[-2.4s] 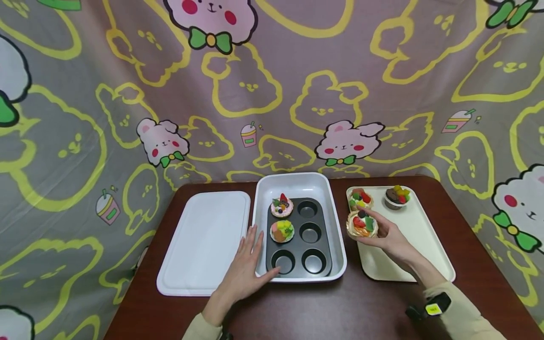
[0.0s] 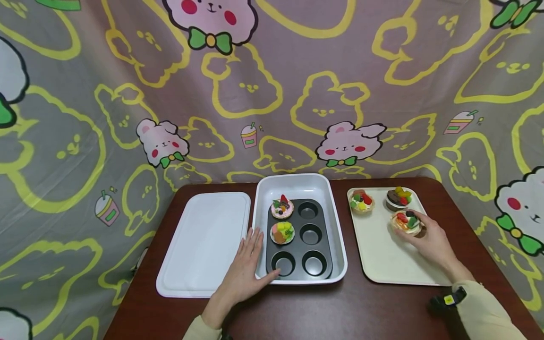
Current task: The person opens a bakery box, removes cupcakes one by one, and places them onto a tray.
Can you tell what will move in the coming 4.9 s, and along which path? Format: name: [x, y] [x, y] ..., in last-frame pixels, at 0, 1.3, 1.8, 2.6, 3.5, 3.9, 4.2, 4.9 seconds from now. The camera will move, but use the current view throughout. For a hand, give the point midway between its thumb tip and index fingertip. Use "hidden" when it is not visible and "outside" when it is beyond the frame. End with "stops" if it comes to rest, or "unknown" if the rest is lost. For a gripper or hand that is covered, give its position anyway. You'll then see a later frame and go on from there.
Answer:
right hand: [404, 221] [357, 209] [313, 212] [280, 204] [278, 207] [279, 209] [279, 208] [282, 198]

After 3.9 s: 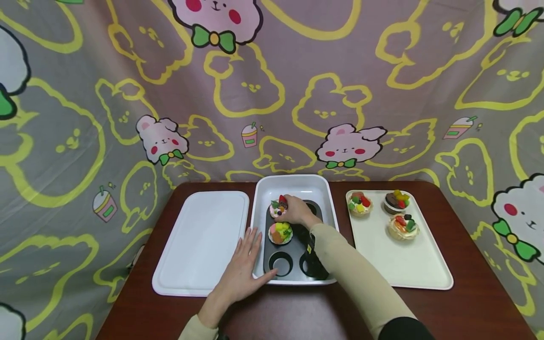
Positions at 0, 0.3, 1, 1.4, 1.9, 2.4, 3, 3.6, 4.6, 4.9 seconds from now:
pink-frosted cupcake with strawberry and blueberry: [279, 208] [279, 208] [284, 198] [289, 197] [305, 195] [331, 201] [364, 219] [367, 227] stops
right hand: [278, 209] [278, 209] [281, 198] [285, 195] [303, 193] [330, 198] [361, 216] [365, 224] stops

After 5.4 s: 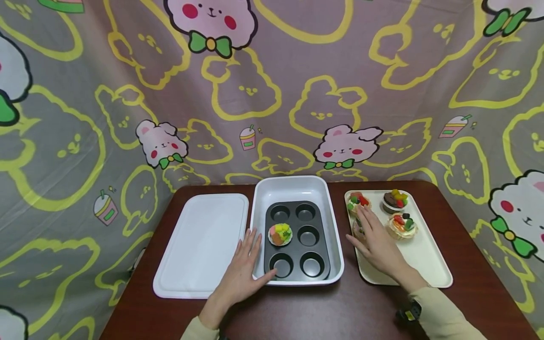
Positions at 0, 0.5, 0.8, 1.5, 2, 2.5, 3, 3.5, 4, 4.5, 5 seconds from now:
cupcake with yellow, orange and green toppings: [280, 234] [280, 234] [280, 234] [280, 234] [281, 235] [282, 234] [287, 227] [293, 221] [309, 221] [339, 227] [363, 236]
right hand: [352, 224] [303, 229] [285, 231] [277, 236] [279, 235] [280, 235] [284, 228] [291, 220] [310, 219] [339, 223] [365, 238]

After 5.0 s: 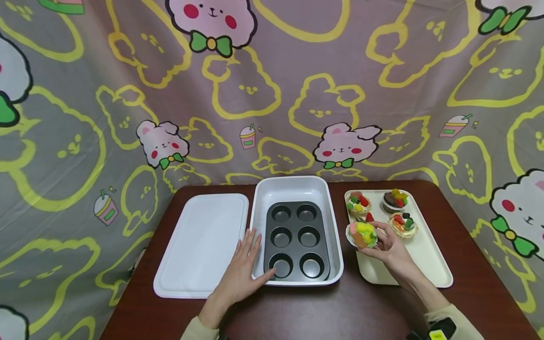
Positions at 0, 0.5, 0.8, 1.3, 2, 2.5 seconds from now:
cupcake with yellow, orange and green toppings: [362, 235] [385, 245] [399, 251] [413, 256] stops
right hand: [365, 237] [389, 247] [403, 254] [417, 259] stops

